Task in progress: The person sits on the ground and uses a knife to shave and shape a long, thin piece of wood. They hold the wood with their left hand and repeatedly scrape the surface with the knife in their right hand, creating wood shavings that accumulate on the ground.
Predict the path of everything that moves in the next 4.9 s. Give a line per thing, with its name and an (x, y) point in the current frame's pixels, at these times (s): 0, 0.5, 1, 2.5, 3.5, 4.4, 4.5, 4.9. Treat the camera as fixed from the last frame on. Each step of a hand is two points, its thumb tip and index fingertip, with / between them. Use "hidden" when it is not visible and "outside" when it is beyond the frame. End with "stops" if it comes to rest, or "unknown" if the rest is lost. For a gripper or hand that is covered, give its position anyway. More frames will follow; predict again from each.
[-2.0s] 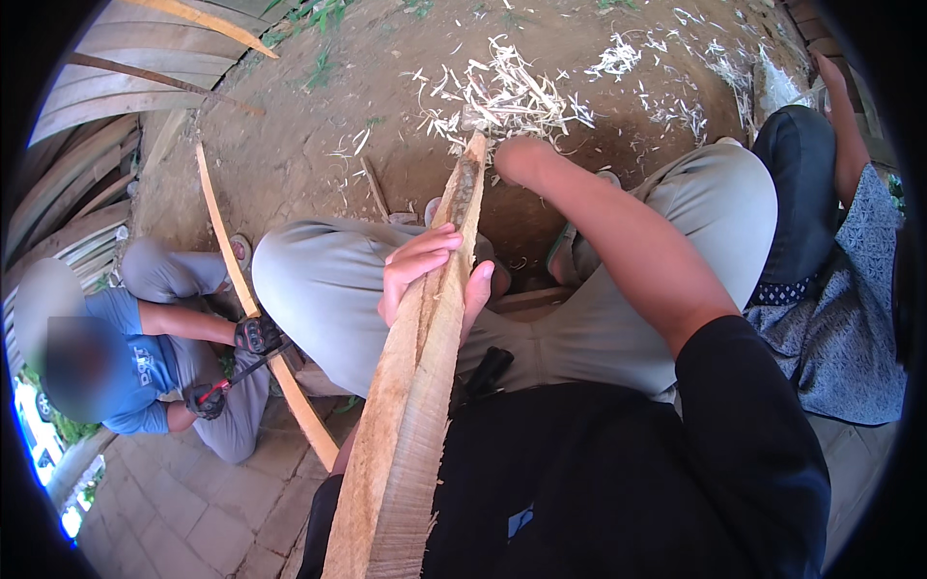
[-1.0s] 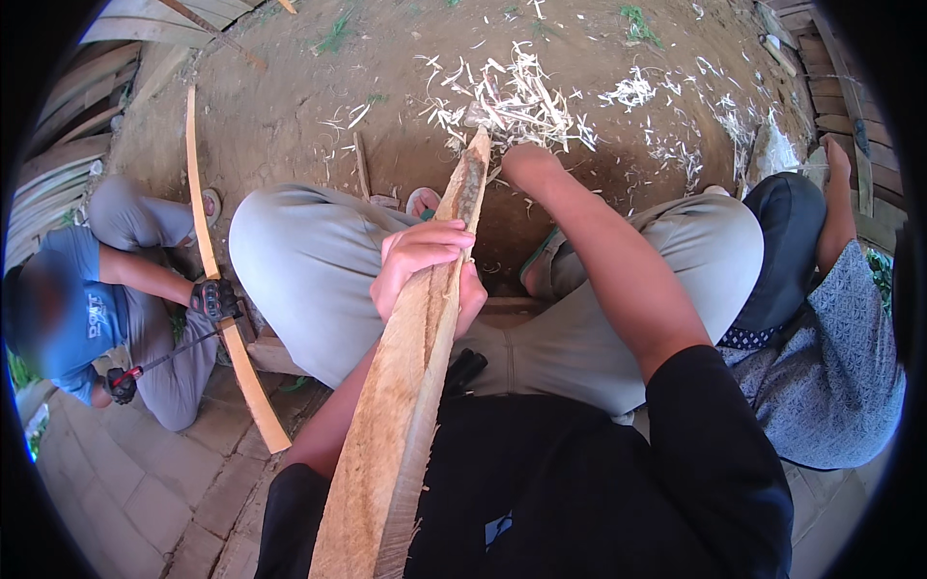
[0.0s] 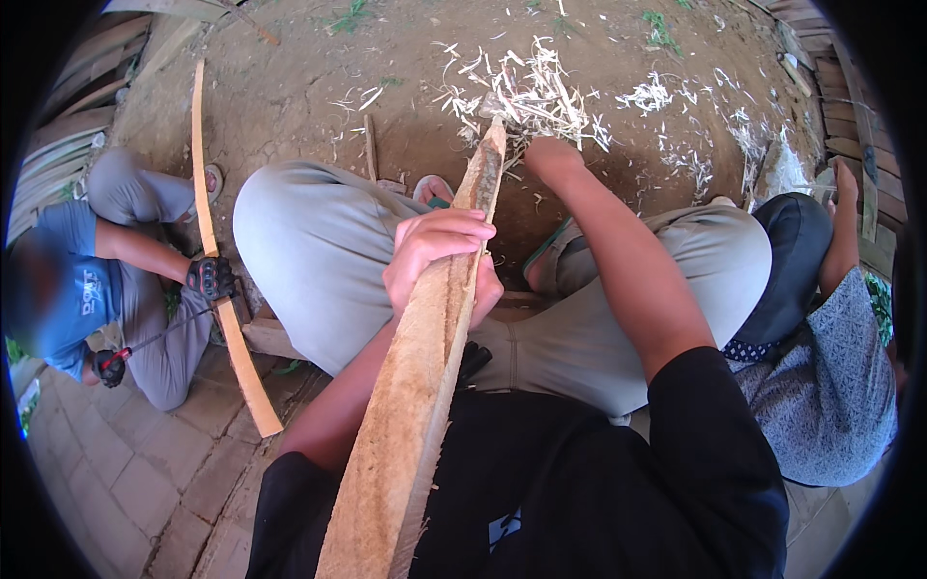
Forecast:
long tapered piece of wood: (427, 336) (428, 341) (455, 332) (450, 355) (437, 338) stops
small carving knife: (514, 162) (505, 134) (558, 155) (506, 146) (507, 155) (517, 167) (510, 148) (514, 169)
left hand: (485, 255)/(474, 243) (491, 257)/(481, 246) (504, 263)/(487, 224) (523, 297)/(510, 262) (509, 281)/(488, 252) (509, 291)/(493, 264) (507, 291)/(493, 265) (505, 284)/(492, 261)
right hand: (538, 162)/(537, 161) (540, 135)/(538, 132) (587, 157)/(596, 157) (541, 188)/(536, 187) (533, 201)/(530, 198) (559, 174)/(562, 172) (548, 176)/(546, 173) (553, 175)/(552, 168)

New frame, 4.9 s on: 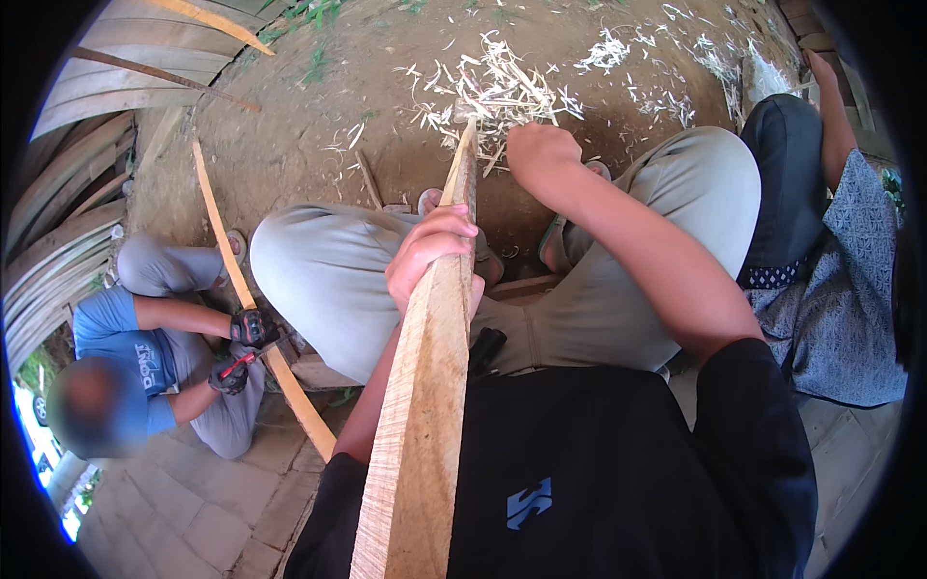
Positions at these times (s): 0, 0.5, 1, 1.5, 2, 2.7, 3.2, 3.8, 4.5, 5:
long tapered piece of wood: (435, 330) (438, 334) (425, 329) (424, 323) (397, 324) (397, 326) (404, 328) stops
small carving knife: (491, 162) (495, 166) (468, 141) (485, 146) (487, 153) (472, 151) (465, 140) (473, 140) (491, 156) (494, 160)
left hand: (486, 264)/(465, 246) (492, 268)/(469, 248) (466, 267)/(460, 243) (470, 265)/(462, 239) (451, 257)/(434, 234) (453, 250)/(439, 234) (459, 251)/(450, 234) (462, 252)/(449, 235) (461, 252)/(452, 237) (460, 248)/(440, 232)
right hand: (528, 156)/(526, 151) (521, 155)/(532, 154) (507, 172)/(502, 163) (515, 156)/(514, 142) (526, 178)/(522, 173) (505, 183)/(504, 186) (497, 165)/(492, 165) (500, 167)/(498, 167) (516, 159)/(512, 156) (521, 170)/(530, 173)

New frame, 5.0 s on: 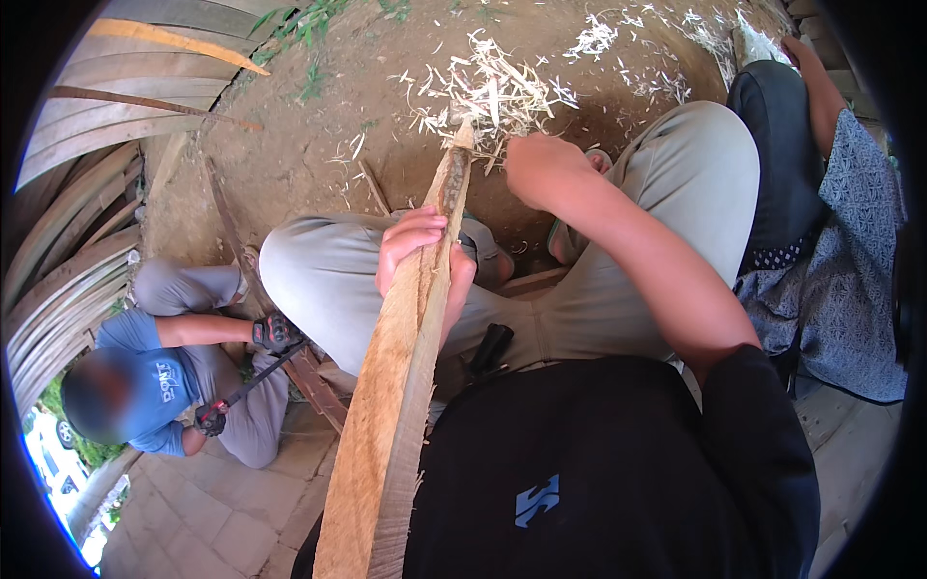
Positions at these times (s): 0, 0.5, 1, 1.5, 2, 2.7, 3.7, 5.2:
small carving knife: (488, 158) (487, 162) (475, 150) (481, 154) (486, 156) (464, 143) (492, 138) (492, 140)
right hand: (515, 165)/(526, 168) (519, 187)/(528, 189) (500, 165)/(502, 164) (511, 157)/(508, 155) (520, 164)/(519, 159) (496, 172)/(496, 172) (519, 157)/(518, 156) (526, 158)/(524, 156)

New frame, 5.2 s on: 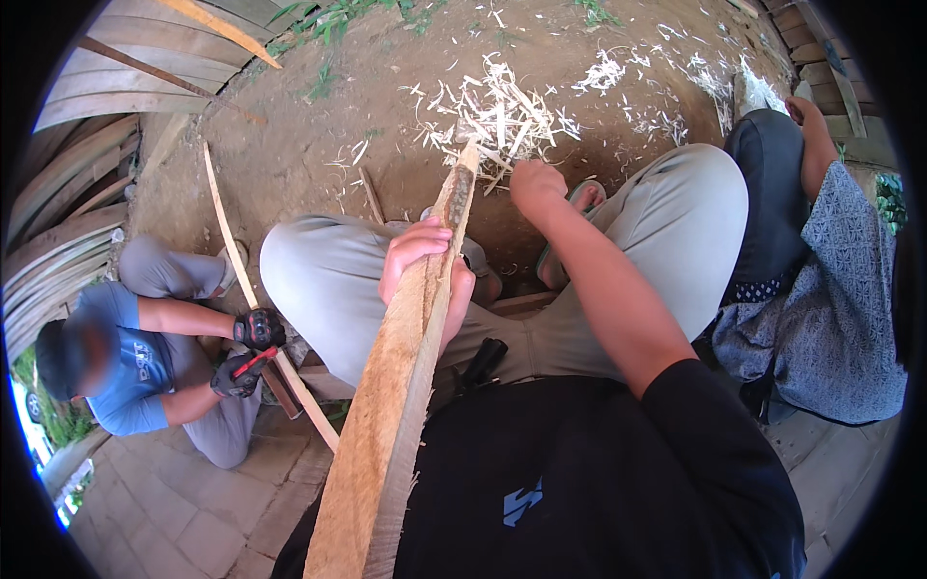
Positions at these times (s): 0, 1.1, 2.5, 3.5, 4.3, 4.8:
small carving knife: (497, 161) (470, 158) (489, 176) (486, 176) (500, 177) (481, 172)
right hand: (527, 181)/(525, 180) (499, 186)/(499, 185) (520, 184)/(518, 185) (522, 185)/(528, 182) (526, 186)/(533, 188) (515, 201)/(521, 201)

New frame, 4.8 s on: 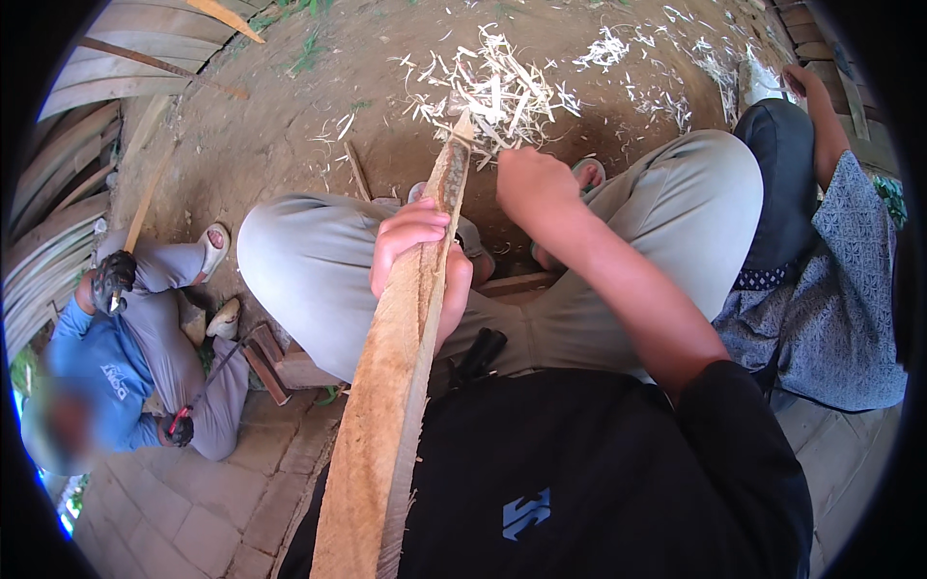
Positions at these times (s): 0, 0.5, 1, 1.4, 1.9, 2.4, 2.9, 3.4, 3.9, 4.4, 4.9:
long tapered piece of wood: (406, 324) (411, 326) (439, 325) (415, 325) (401, 321) (409, 320) (394, 317) (397, 322) (408, 323) stops
small carving knife: (478, 148) (503, 142) (503, 154) (482, 146) (461, 138) (490, 146) (473, 139) (497, 137) (495, 155) (486, 146) (497, 137)
left hand: (457, 249)/(440, 228) (454, 251)/(440, 234) (467, 257)/(462, 234) (461, 255)/(455, 234) (461, 251)/(456, 228) (462, 252)/(455, 225) (453, 248)/(442, 228) stops
right hand: (514, 179)/(520, 179) (531, 146)/(544, 152) (528, 160)/(537, 153) (520, 153)/(517, 147) (498, 158)/(493, 157) (526, 152)/(526, 145) (505, 160)/(501, 157) (523, 152)/(524, 149) (535, 161)/(533, 154) (519, 170)/(519, 164) (527, 152)/(528, 146)

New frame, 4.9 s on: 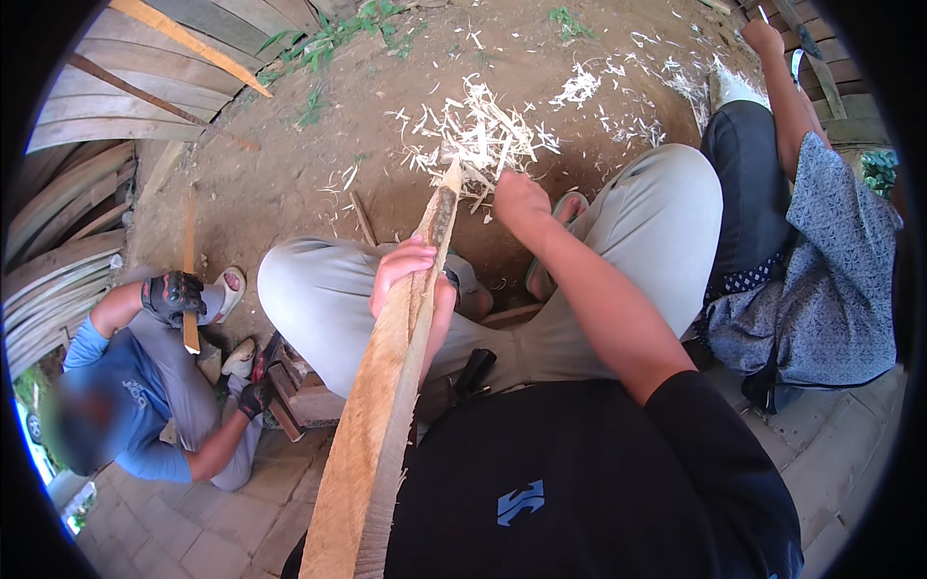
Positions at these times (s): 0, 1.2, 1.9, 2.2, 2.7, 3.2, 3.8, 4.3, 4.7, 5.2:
small carving knife: (481, 179) (462, 193) (449, 180) (465, 194) (485, 183) (473, 196) (489, 190) (474, 181) (482, 182) (470, 181)
right hand: (508, 191)/(510, 186) (494, 217)/(494, 212) (475, 198)/(474, 191) (497, 215)/(495, 209) (505, 199)/(516, 191) (502, 225)/(504, 214) (508, 204)/(513, 197) (495, 207)/(496, 204) (504, 196)/(510, 190) (491, 199)/(495, 194)

